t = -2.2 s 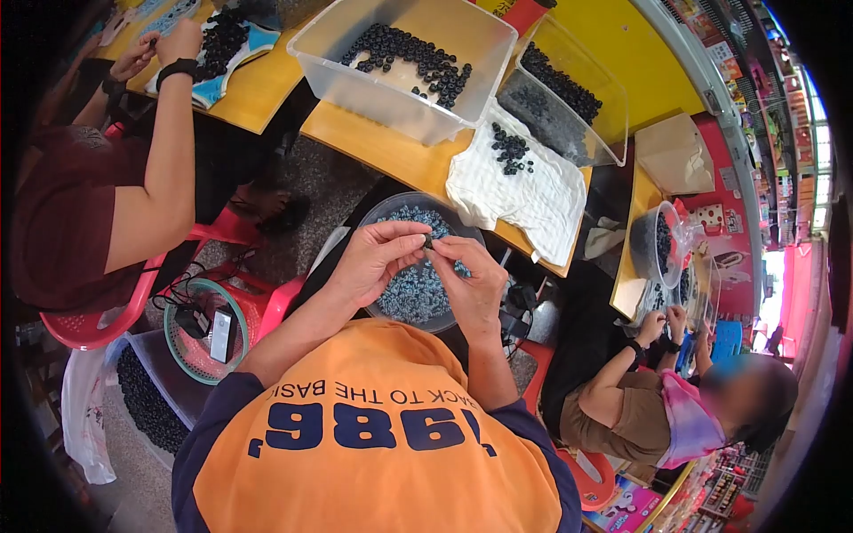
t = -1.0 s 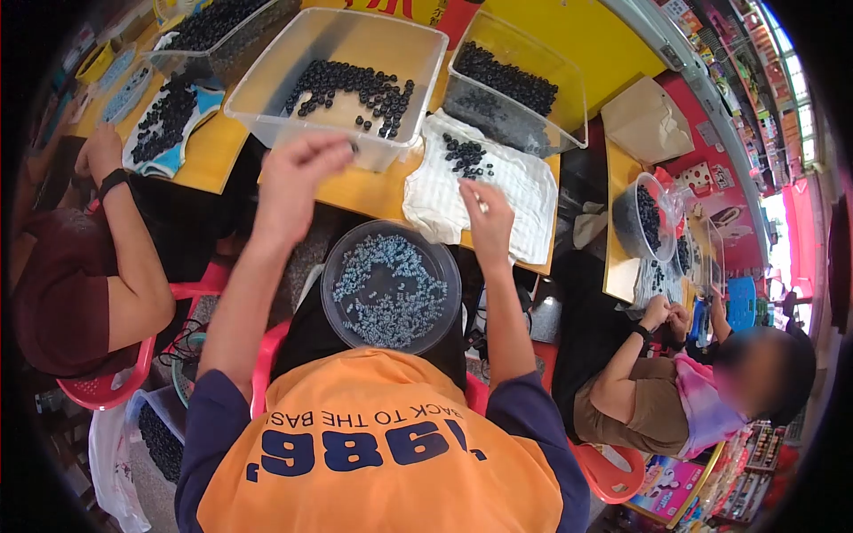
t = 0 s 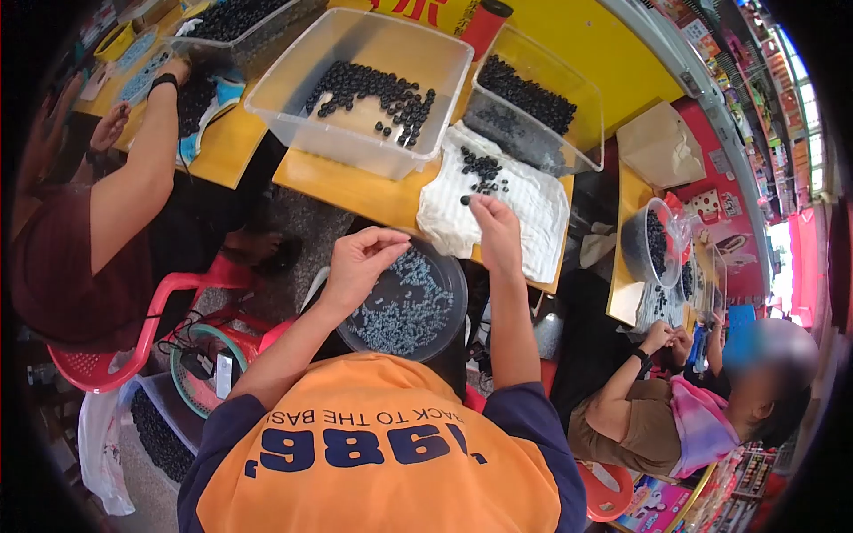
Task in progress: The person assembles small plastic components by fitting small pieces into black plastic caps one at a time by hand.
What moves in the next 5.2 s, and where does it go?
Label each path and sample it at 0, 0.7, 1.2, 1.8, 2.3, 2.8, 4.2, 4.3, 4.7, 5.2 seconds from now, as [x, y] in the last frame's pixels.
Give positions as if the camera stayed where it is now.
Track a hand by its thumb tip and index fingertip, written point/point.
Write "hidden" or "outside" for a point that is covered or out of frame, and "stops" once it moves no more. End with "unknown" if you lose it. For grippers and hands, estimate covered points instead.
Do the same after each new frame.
black plastic cap: [465, 200] [359, 271] [337, 273] [356, 279] [395, 289] [392, 284] [403, 272] stops
left hand: [399, 250]/[405, 238] [355, 278]/[357, 266] [330, 276]/[332, 266] [348, 282]/[352, 270] [385, 292]/[392, 279] [383, 285]/[389, 276] [387, 274]/[394, 262] stops
right hand: [471, 204]/[465, 201] [447, 287]/[447, 281] [448, 292]/[441, 284] [417, 293]/[418, 287] [408, 299]/[408, 289] [396, 307]/[398, 282] [419, 283]/[417, 267] [415, 284]/[414, 268] [408, 282]/[404, 268] [409, 282]/[410, 262]

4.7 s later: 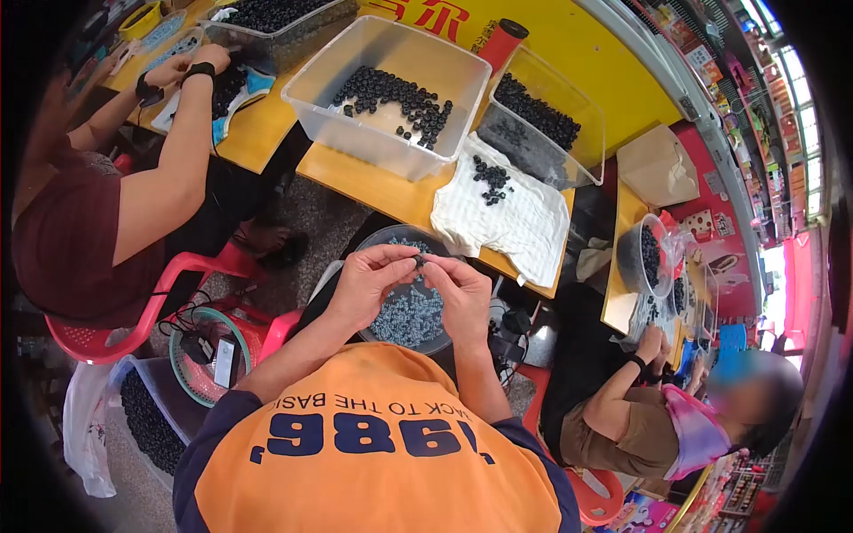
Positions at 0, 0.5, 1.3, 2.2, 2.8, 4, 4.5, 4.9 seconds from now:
black plastic cap: hidden hidden hidden [507, 200] [469, 250] [463, 271] [463, 273] [439, 250]
left hand: [408, 263]/[413, 251] [410, 263]/[415, 252] [423, 272]/[417, 259] [427, 227]/[434, 220] [457, 244]/[466, 238] [457, 280]/[466, 263] [452, 278]/[457, 262] [430, 255]/[436, 242]
right hand: [429, 267]/[426, 255] [428, 268]/[430, 250] [430, 284]/[425, 269] [510, 208]/[512, 200] [471, 262]/[479, 244] [465, 281]/[466, 270] [468, 283]/[473, 276] [489, 267]/[489, 261]

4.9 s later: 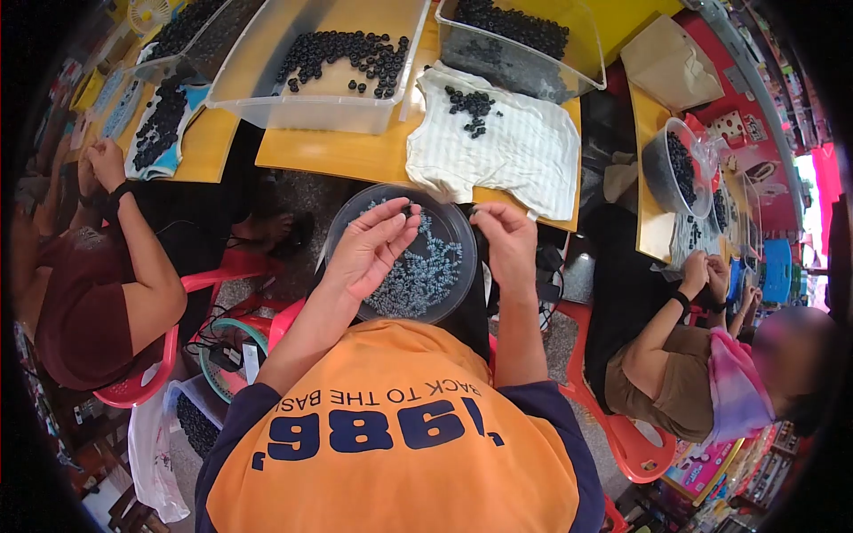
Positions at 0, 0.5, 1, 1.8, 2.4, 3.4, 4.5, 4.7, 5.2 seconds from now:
black plastic cap: [407, 211] [398, 219] [428, 251] hidden hidden hidden hidden hidden hidden
small black plastic insert: [473, 211] [498, 143] stops
black plastic cap: hidden hidden hidden hidden hidden hidden [459, 105] [461, 102] [458, 185]
small blue plastic piece: hidden hidden hidden hidden hidden [395, 252] [479, 227] [494, 221] [479, 196]
left hand: [396, 219]/[402, 201] [382, 221]/[390, 205] [417, 249]/[424, 234] [301, 475]/[531, 496] [362, 274]/[368, 259] [347, 270]/[349, 258] [461, 111]/[461, 102] [468, 110]/[468, 98] [445, 192]/[457, 174]
right hand: [476, 216]/[475, 208] [500, 148]/[504, 142] [433, 266]/[438, 246] [526, 270]/[528, 271] [471, 255]/[471, 247] [400, 256]/[398, 248] [481, 236]/[488, 227] [497, 229]/[503, 219] [490, 205]/[493, 191]

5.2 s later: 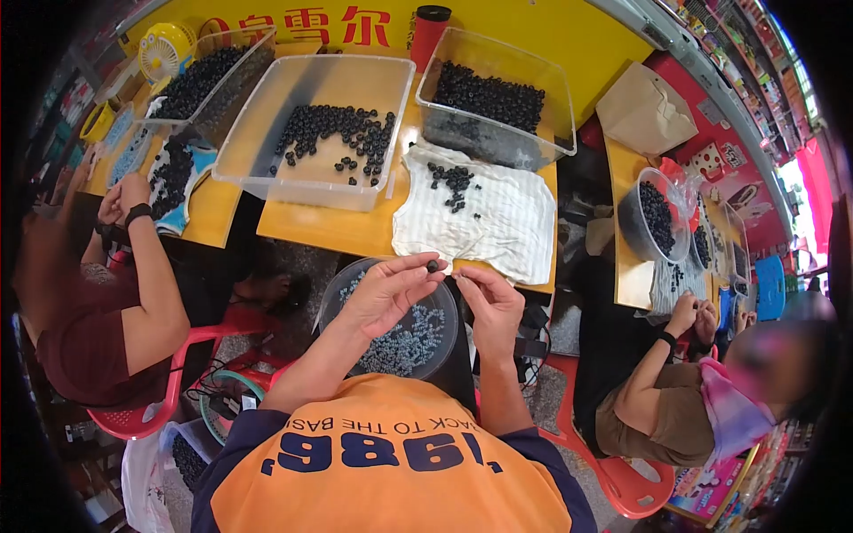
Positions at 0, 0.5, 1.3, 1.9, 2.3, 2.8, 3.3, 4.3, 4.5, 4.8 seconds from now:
small black plastic insert: [477, 216] [477, 216] [477, 216] [476, 213] [426, 271] [401, 288] [398, 292] hidden hidden hidden
black plastic cap: [433, 265] [412, 274] [406, 279] [405, 286] [398, 285] [388, 289] [387, 292] [389, 305] hidden hidden
small blue plastic piece: [452, 274] [416, 273] hidden hidden hidden hidden hidden hidden hidden hidden
left hand: [422, 272]/[433, 255] [400, 280]/[406, 266] [395, 281]/[401, 274] [390, 288]/[397, 278] [384, 287]/[396, 274] [372, 290]/[381, 279] [373, 296]/[380, 284] [383, 310]/[392, 291] [378, 276]/[383, 257] [331, 159]/[330, 139]
right hand: [462, 282]/[464, 269] [421, 281]/[422, 268] [408, 295]/[410, 279] [476, 218]/[477, 210] [428, 275]/[423, 263] [400, 296]/[398, 280] [396, 301]/[395, 285] [395, 318]/[394, 300] [434, 287]/[436, 279] [471, 205]/[473, 201]

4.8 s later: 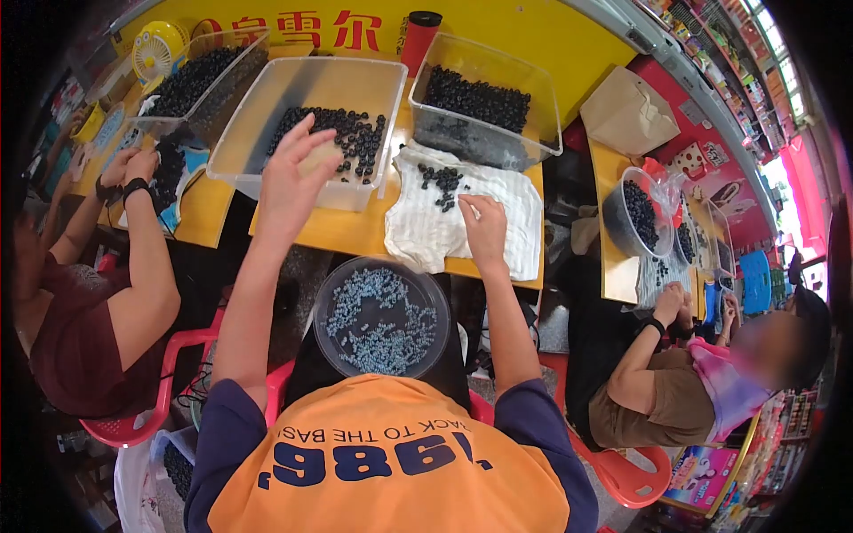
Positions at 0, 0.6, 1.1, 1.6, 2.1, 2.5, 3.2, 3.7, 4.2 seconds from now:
black plastic cap: [460, 197] [439, 202] [407, 273] [365, 260] [326, 300] [323, 315] [335, 322] [379, 312] [379, 316]
small black plastic insert: hidden hidden hidden [443, 246] [452, 227] stops
small blue plastic piece: hidden hidden hidden hidden hidden hidden [402, 309] [398, 309] [384, 315]
left hand: [332, 155]/[331, 136] [370, 270]/[373, 261] [398, 283]/[403, 267] [358, 264]/[360, 252] [316, 304]/[323, 291] [314, 318]/[320, 306] [322, 322]/[330, 313] [367, 313]/[374, 304] [367, 319]/[374, 309]
right hand: [463, 204]/[464, 199] [441, 212]/[441, 202] [414, 281]/[407, 266] [450, 247]/[449, 245] [440, 270]/[442, 265] [412, 310]/[410, 306] [406, 311]/[411, 307] [406, 303]/[398, 303] [388, 317]/[386, 314]

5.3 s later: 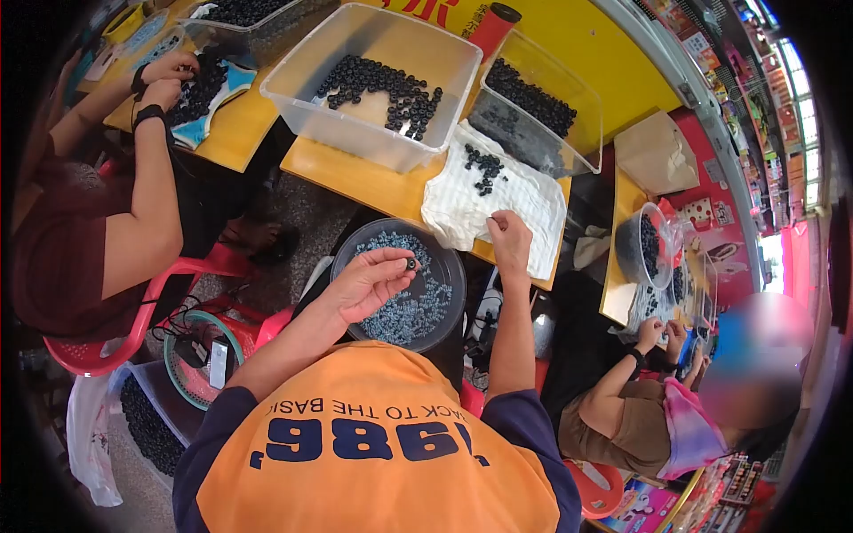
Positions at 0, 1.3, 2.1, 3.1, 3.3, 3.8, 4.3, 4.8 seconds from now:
black plastic cap: [412, 264] [411, 275] [417, 275] [407, 302] [413, 299] hidden hidden hidden
small black plastic insert: [490, 219] hidden [422, 278] hidden hidden hidden hidden hidden
left hand: [397, 262]/[408, 254] [406, 282]/[413, 264] [401, 270]/[407, 265] [402, 303]/[404, 289] [406, 297]/[408, 284] [397, 94]/[400, 84] [435, 206]/[441, 198] [426, 238]/[432, 231]
right hand: [492, 221]/[495, 216] [413, 295]/[415, 271] [426, 290]/[432, 275] [407, 312]/[407, 294] [410, 307]/[410, 293] [508, 180]/[509, 171] [506, 187]/[508, 178] [500, 181]/[503, 171]

